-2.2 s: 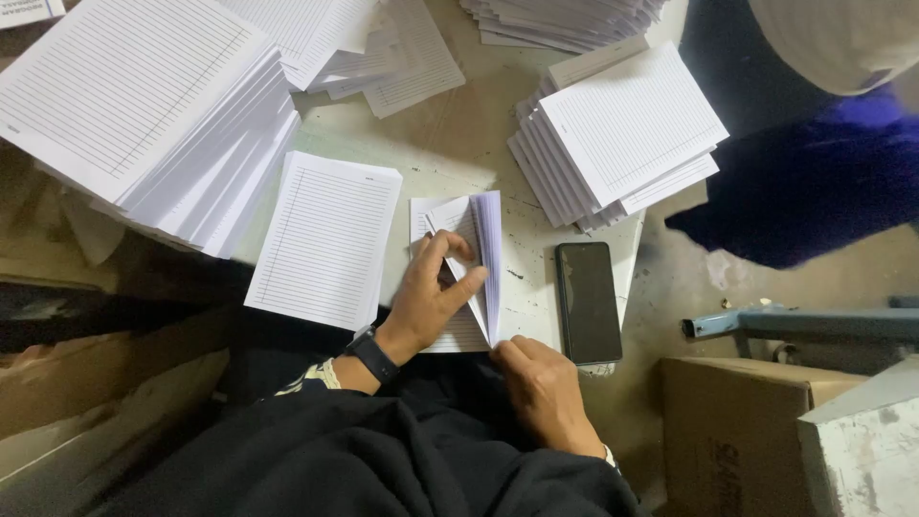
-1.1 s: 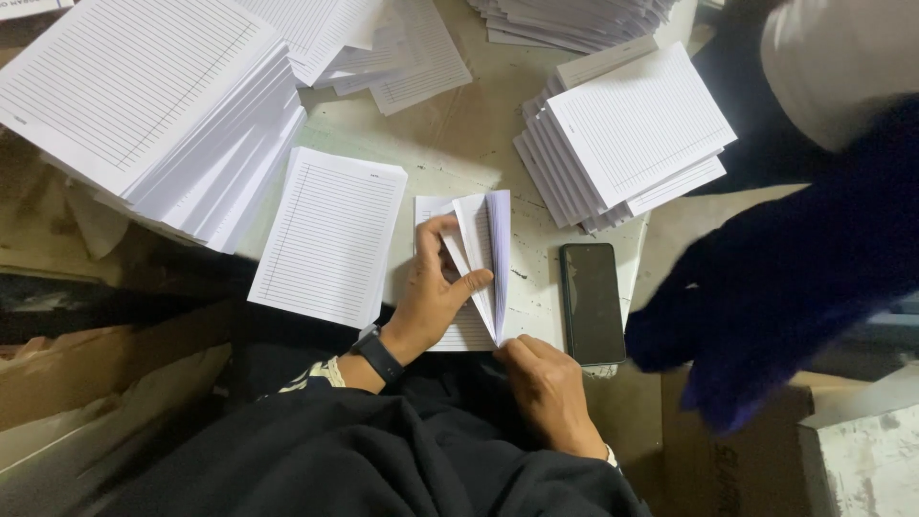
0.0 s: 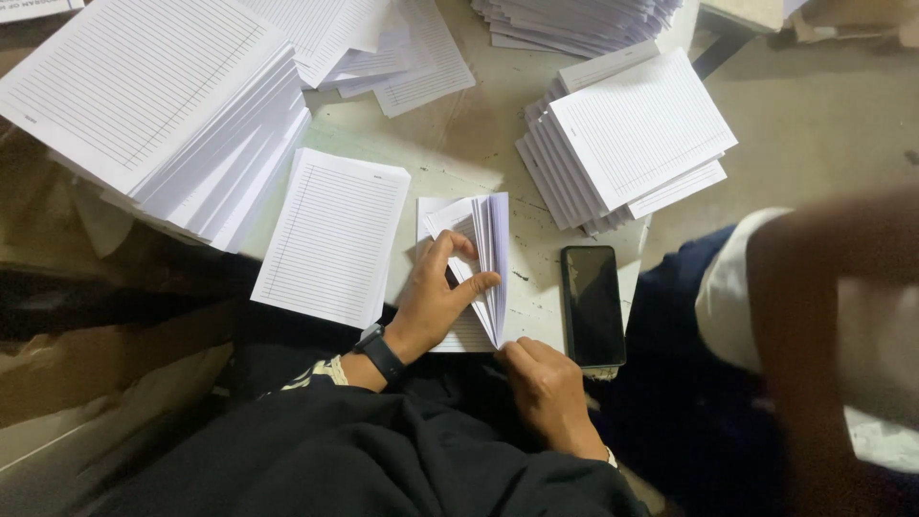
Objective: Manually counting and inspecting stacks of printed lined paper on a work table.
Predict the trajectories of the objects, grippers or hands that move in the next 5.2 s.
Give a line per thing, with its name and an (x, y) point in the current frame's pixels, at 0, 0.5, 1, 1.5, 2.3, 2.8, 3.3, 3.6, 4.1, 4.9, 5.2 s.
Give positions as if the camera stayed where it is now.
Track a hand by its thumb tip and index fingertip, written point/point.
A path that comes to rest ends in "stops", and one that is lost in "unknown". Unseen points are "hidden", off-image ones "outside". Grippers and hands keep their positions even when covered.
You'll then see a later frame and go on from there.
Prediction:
bundle of lined sheets: (484, 267) (485, 267) (482, 268) (483, 268) (483, 269) (484, 269) (482, 266) (486, 267) (490, 270) (420, 280) (407, 269)
thin stack of lined sheets: (333, 238) (333, 238) (333, 238) (333, 238) (333, 238) (333, 238) (333, 238) (333, 238) (333, 238) (377, 210) (416, 254)
left hand: (496, 277)/(474, 260) (493, 275)/(465, 249) (503, 279)/(477, 259) (498, 278)/(475, 258) (502, 278)/(477, 257) (498, 276)/(477, 258) (498, 273)/(475, 257) (485, 270)/(463, 246) (487, 287)/(436, 205) (322, 291)/(332, 254) (450, 353)/(430, 303)
right hand: (509, 352)/(512, 368) (518, 359)/(511, 366) (514, 358)/(507, 370) (512, 357)/(509, 368) (503, 354)/(516, 374) (518, 360)/(510, 371) (514, 359)/(509, 370) (508, 362)/(509, 373) (482, 333)/(504, 293) (450, 319)/(456, 293) (466, 300)/(460, 335)

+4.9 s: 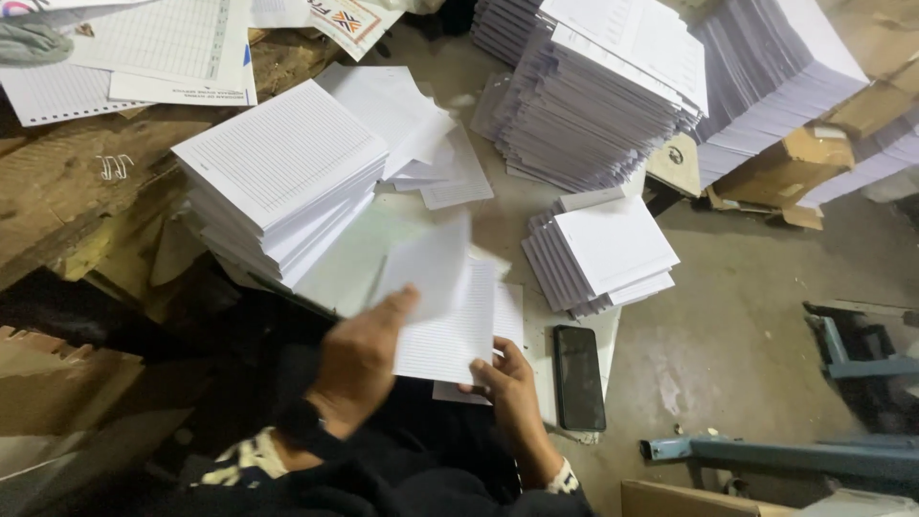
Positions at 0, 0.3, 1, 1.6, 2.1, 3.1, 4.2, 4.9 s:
bundle of lined sheets: (451, 330) (443, 318) (473, 356) (494, 332) (497, 321) (501, 327) (502, 351) (635, 229)
thin stack of lined sheets: (428, 270) (439, 315) hidden hidden hidden hidden hidden hidden
left hand: (394, 318)/(413, 288) (472, 392)/(456, 350) (415, 318)/(420, 318) (446, 318)/(435, 302) (451, 312)/(435, 298) (456, 310)/(446, 299) (464, 348)/(456, 326) (404, 351)/(406, 345)
right hand: (474, 364)/(478, 345) (490, 348)/(480, 379) (518, 374)/(517, 352) (521, 347)/(529, 332) (511, 340)/(533, 319) (516, 338)/(530, 330) (548, 384)/(549, 370) (652, 272)/(653, 270)

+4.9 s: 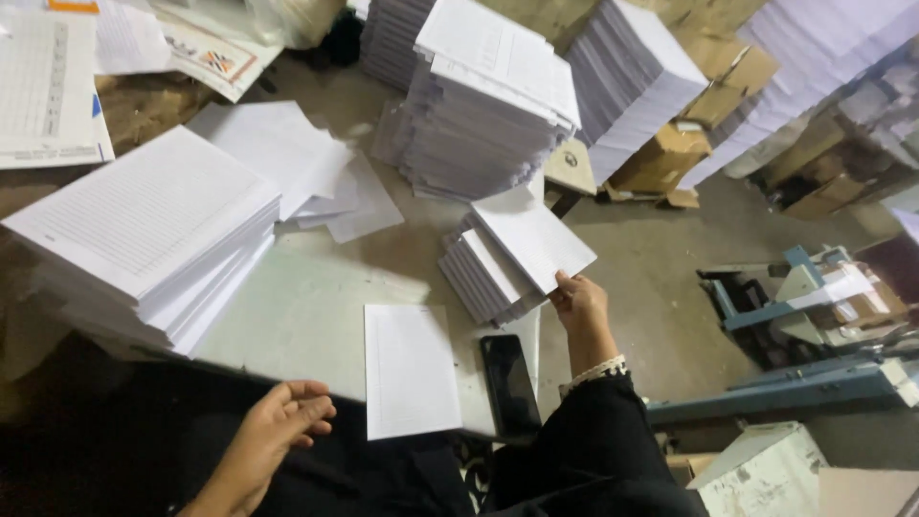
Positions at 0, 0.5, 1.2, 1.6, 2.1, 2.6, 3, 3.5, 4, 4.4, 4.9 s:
thick stack of lined sheets: (144, 210) (144, 210) (144, 210) (144, 210) (144, 210) (144, 210) (144, 210) (144, 210) (146, 210) (158, 229) (164, 242)
left hand: (323, 400)/(326, 393) (314, 407)/(317, 394) (319, 421)/(320, 407) (317, 447)/(313, 431) (191, 325)/(157, 262) (176, 297)/(123, 215) (167, 314)/(124, 250) (151, 303)/(146, 214) (142, 298)/(157, 232) (144, 287)/(146, 258) (256, 358)/(209, 309)
right hand: (557, 275)/(558, 274) (557, 283)/(556, 281) (585, 396)/(638, 365) (442, 465)/(432, 453) (419, 465)/(402, 463) outside/(419, 474) (689, 404)/(754, 307) (553, 325)/(590, 220) (311, 221)/(274, 259) (298, 204)/(283, 242) (245, 232)/(255, 236)

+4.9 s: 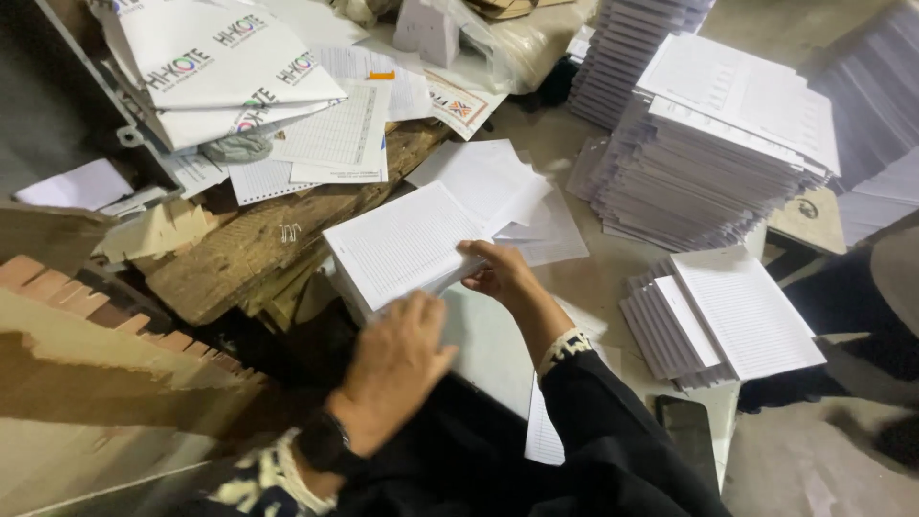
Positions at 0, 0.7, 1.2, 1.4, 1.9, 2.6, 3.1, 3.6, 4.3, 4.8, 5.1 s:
single lined sheet: (544, 424) (544, 424) (544, 424) (584, 401) (690, 389) (601, 400) (587, 401) hidden hidden hidden hidden
thick stack of lined sheets: (406, 247) (419, 330) (504, 389) (504, 406) (518, 402) (583, 400) (589, 404) (588, 397) (586, 394) (601, 400) (600, 396)
left hand: (456, 351)/(435, 304) (414, 359)/(395, 334) (483, 407)/(478, 368) (478, 419)/(479, 384) (492, 409)/(488, 379) (555, 400)/(531, 382) (528, 402)/(523, 365) (549, 411)/(525, 359) (548, 419)/(518, 371) (568, 424)/(553, 384) (571, 435)/(547, 385)
right hand: (460, 247)/(466, 251) (452, 419)/(448, 403) (613, 482)/(591, 491) (609, 468)/(586, 476) (731, 491)/(728, 480) (637, 468)/(637, 471) (633, 470)/(639, 493) (609, 470)/(640, 425) (632, 444)/(643, 413) (634, 439)/(636, 406) (624, 439)/(633, 399)

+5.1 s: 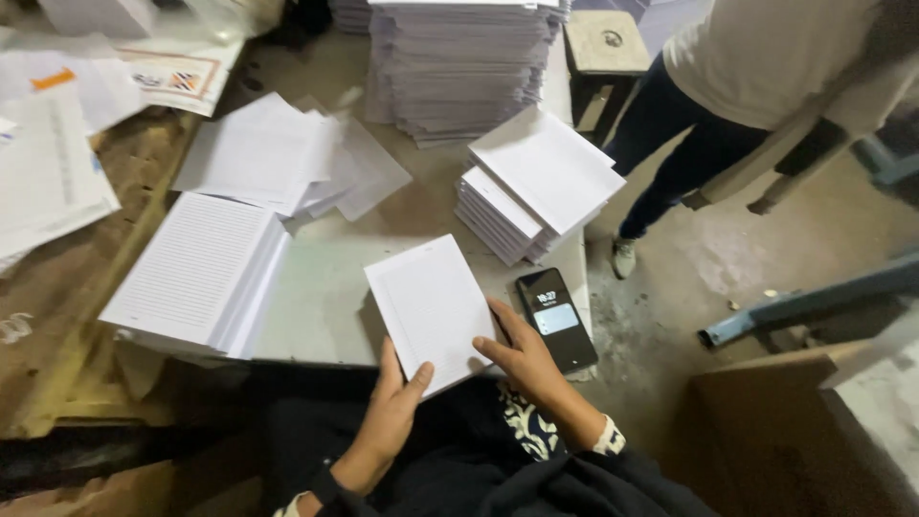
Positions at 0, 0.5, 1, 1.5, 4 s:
left hand: (427, 362)/(400, 326) (432, 385)/(396, 350) (434, 386)/(408, 338) (434, 372)/(411, 328) (296, 493)/outside
right hand: (475, 340)/(481, 297) (480, 345)/(489, 304) (481, 347)/(491, 303) (486, 336)/(487, 304) (617, 441)/(628, 444)

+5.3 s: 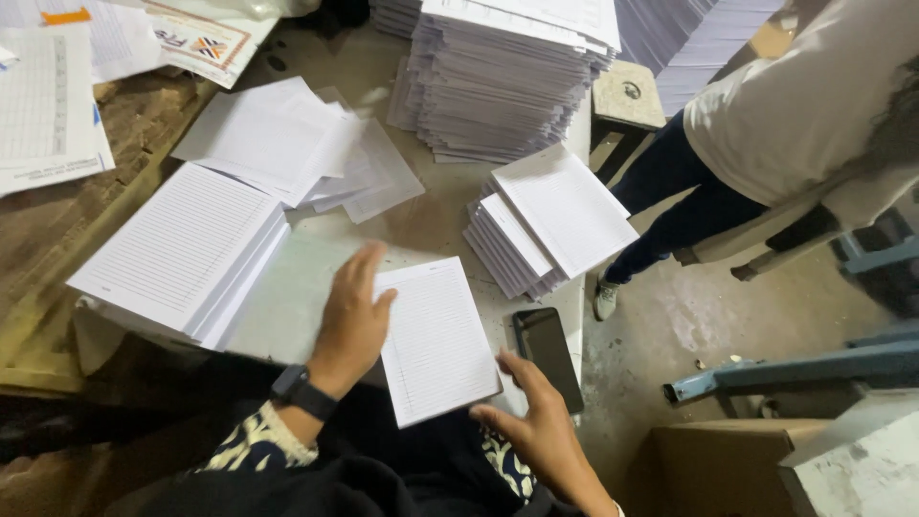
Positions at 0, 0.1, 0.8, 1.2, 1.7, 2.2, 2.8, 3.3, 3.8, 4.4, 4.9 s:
left hand: (391, 292)/(382, 244) (379, 299)/(358, 253) (389, 329)/(360, 288) (413, 333)/(384, 256) outside/(366, 423) (270, 501)/(253, 285) (461, 337)/(471, 328) (452, 334)/(455, 333) (451, 336)/(451, 331) (444, 327)/(444, 314) (447, 328)/(443, 312)
right hand: (472, 408)/(501, 352) (477, 393)/(503, 335) (460, 333)/(483, 284) (491, 452)/(526, 320) (468, 425)/(430, 281) (339, 408)/(283, 245) (502, 392)/(505, 382) (496, 390)/(502, 400) (497, 389)/(503, 395) (477, 388)/(495, 403) (489, 386)/(507, 401)

